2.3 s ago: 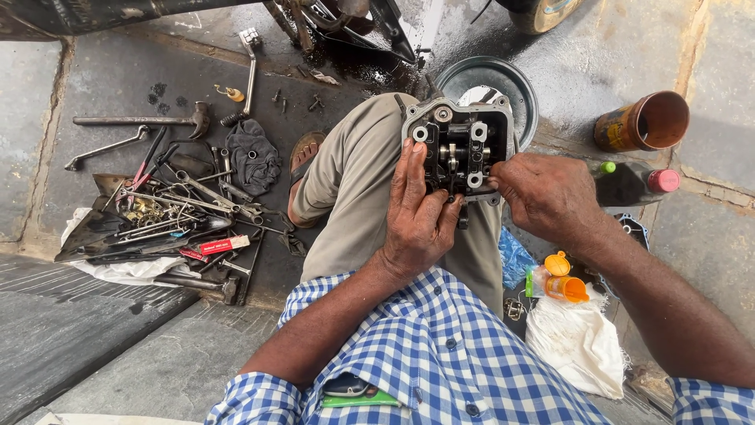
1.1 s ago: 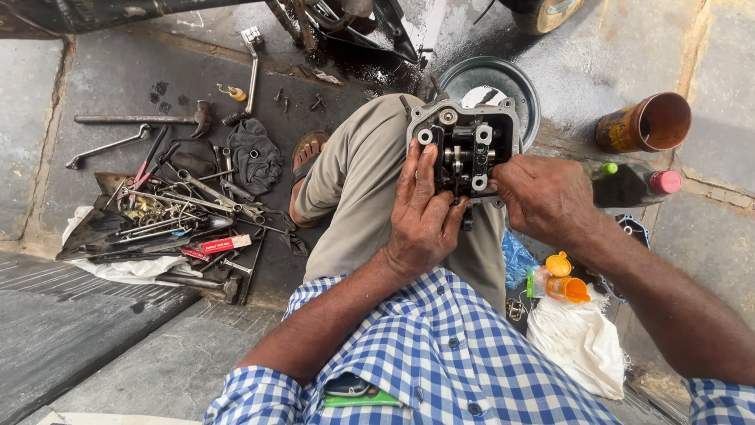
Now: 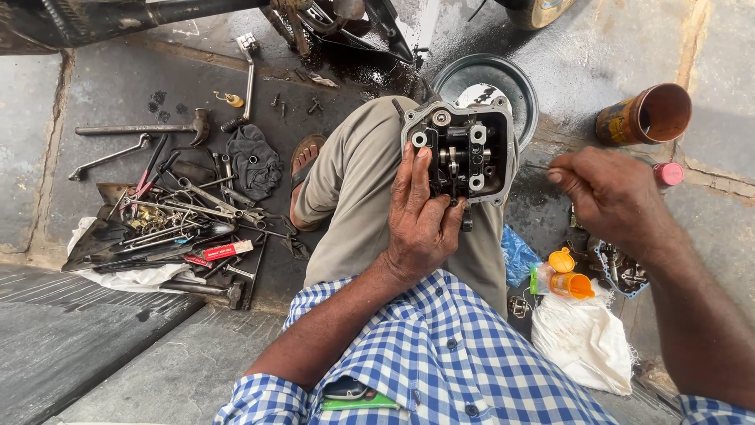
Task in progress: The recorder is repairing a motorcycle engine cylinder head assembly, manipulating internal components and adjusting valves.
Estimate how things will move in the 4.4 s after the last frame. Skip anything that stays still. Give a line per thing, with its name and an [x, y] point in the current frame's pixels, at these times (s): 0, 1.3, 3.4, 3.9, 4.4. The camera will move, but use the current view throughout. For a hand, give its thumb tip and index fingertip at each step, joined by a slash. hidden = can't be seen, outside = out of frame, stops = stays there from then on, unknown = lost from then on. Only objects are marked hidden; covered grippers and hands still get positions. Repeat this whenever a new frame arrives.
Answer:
metal engine cylinder head: [460, 152] [453, 160] [497, 185] stops
thin metal pick rod: [537, 166] [522, 217] hidden hidden hidden
left hand: [462, 201]/[448, 198] [466, 207]/[450, 204] [199, 217]/[184, 210] [194, 221]/[185, 213] [150, 237]/[116, 248]
right hand: [551, 181]/[555, 175] [524, 224]/[521, 215] unknown

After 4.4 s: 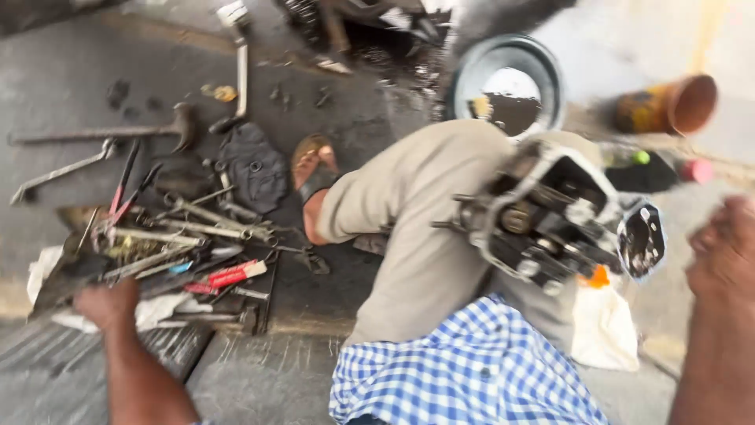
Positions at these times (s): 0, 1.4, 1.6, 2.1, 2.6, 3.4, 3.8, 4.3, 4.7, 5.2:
metal engine cylinder head: [545, 218] [546, 187] [553, 170] [518, 187] [523, 175] stops
thin metal pick rod: hidden hidden hidden [542, 103] outside outside outside outside [743, 356] [741, 349]
rocker arm parts tied with white string: hidden [477, 127] [481, 167] [456, 210] [646, 242] [712, 205] outside outside outside outside
left hand: [135, 273]/[99, 289] [505, 137]/[499, 108] [528, 176]/[479, 127] [480, 213]/[439, 175] [653, 260]/[641, 220] [719, 232]/[703, 182] outside/[754, 204] [731, 256]/[752, 211] [735, 260]/outside [740, 266]/outside

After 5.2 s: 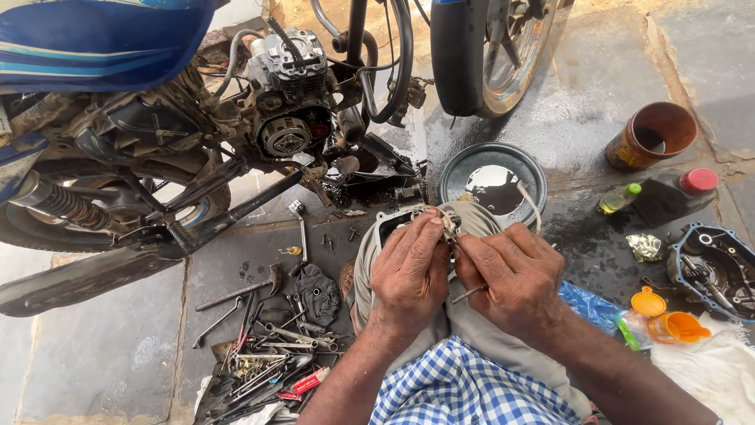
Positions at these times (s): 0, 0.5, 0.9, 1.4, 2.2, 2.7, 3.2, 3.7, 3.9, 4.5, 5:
rocker arm parts tied with white string: [449, 226] [457, 229] [455, 232] [446, 237] [447, 237] [448, 234] [445, 240] [441, 248] [436, 244] [452, 262] [432, 260]
left hand: [444, 238]/[438, 218] [455, 247]/[450, 226] [454, 253]/[449, 229] [443, 250]/[437, 231] [446, 251]/[443, 237] [446, 246]/[441, 234] [442, 251]/[437, 236] [437, 258]/[433, 245] [437, 260]/[434, 245] [444, 277]/[444, 261] [429, 273]/[427, 250]
right hand: [458, 252]/[463, 236] [458, 250]/[467, 242] [452, 258]/[459, 248] [453, 266]/[457, 255] [448, 261]/[455, 252] [455, 265]/[459, 256] [454, 268]/[457, 260] [450, 273]/[455, 259] [457, 266]/[465, 227] [468, 170]/[463, 165] [526, 202]/[529, 186]

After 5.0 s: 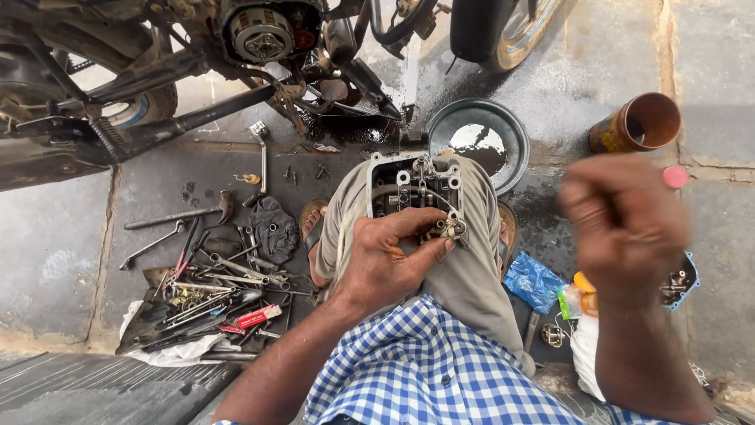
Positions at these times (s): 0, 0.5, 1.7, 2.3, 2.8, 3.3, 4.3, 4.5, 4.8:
thin metal pick rod: hidden [500, 200] [471, 247] [472, 273] [498, 265] [477, 281] [560, 182] [575, 149] [588, 210]
rocker arm parts tied with white string: [451, 229] [447, 235] [447, 233] [464, 227] [465, 226] [466, 227] [460, 251] [465, 257] [464, 266]
left hand: [444, 244]/[444, 217] [440, 255]/[444, 227] [442, 250]/[442, 226] [462, 243]/[462, 222] [457, 242]/[459, 222] [461, 241]/[461, 222] [458, 269]/[463, 252] [457, 272]/[462, 256] [460, 281]/[467, 260]
right hand: [576, 182]/[583, 164] [471, 209]/[466, 200] [484, 249]/[466, 231] [475, 244]/[478, 233] [482, 249]/[483, 234] [480, 246]/[485, 237] [479, 241]/[475, 234] [484, 203]/[479, 198] [545, 133]/[538, 132]

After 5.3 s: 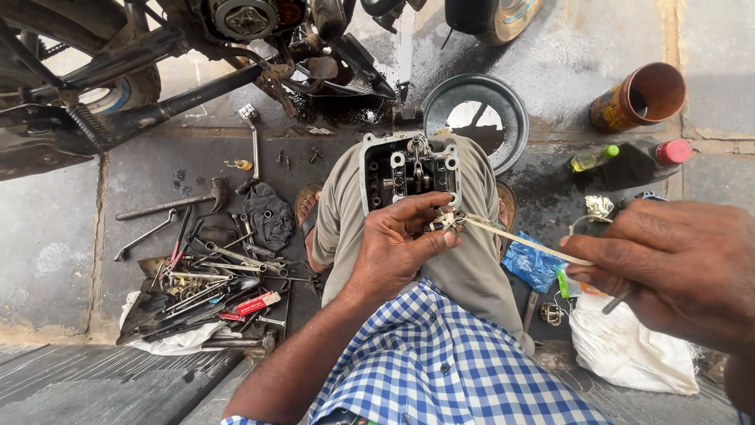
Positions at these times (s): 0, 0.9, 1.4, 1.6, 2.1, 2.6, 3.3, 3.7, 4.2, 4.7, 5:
thin metal pick rod: [617, 301] [599, 215] hidden hidden hidden hidden hidden hidden [636, 198] [633, 153] [652, 182]
rocker arm parts tied with white string: [448, 221] [448, 215] [447, 206] [451, 206] [450, 211] [452, 209] [442, 201] [456, 211] [478, 240] [450, 233] [449, 219]
left hand: [454, 242]/[450, 200] [432, 216]/[444, 192] [436, 213]/[437, 187] [440, 214]/[438, 190] [442, 218]/[438, 199] [444, 225]/[443, 208] [437, 217]/[431, 199] [438, 214]/[436, 205] [466, 245]/[468, 226] [430, 237]/[446, 213] [431, 219]/[441, 206]
right hand: [581, 292]/[561, 251] [589, 217]/[594, 205] [575, 224]/[609, 189] [480, 243]/[500, 204] [451, 227]/[460, 210] [466, 242]/[462, 231] [505, 211]/[508, 210] [530, 289]/[521, 288] [565, 175]/[540, 182] [589, 143]/[578, 155] [600, 176]/[591, 188]

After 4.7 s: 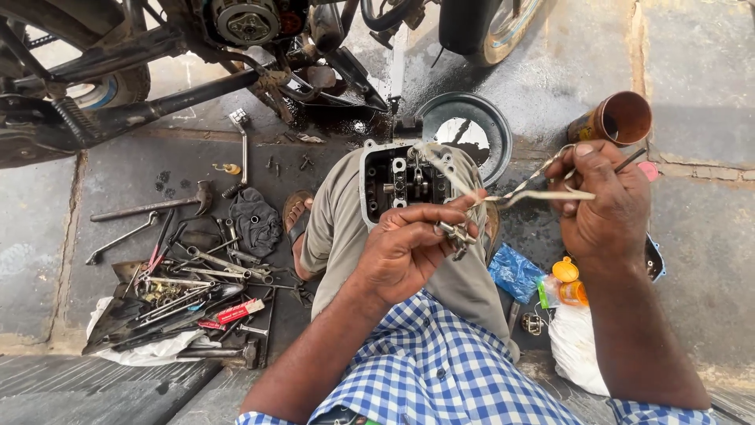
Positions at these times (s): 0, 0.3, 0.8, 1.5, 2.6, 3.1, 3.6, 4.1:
thin metal pick rod: [628, 161] [643, 188] [731, 343] hidden [499, 310] hidden hidden hidden
rocker arm parts tied with white string: [458, 234] [456, 221] [458, 213] [453, 205] [447, 190] [448, 209] [451, 220] [465, 229]
left hand: [441, 236]/[457, 213] [442, 219]/[451, 207] [442, 202]/[445, 194] [445, 202]/[440, 186] [442, 198]/[438, 184] [441, 220]/[440, 204] [448, 229]/[452, 216] [458, 236]/[475, 217]
right hand: [587, 151]/[577, 162] [596, 183]/[588, 194] [645, 284]/[624, 292] [506, 255]/[520, 204] [484, 269]/[482, 259] [553, 143]/[556, 140] [608, 161]/[610, 164] [659, 164]/[659, 160]

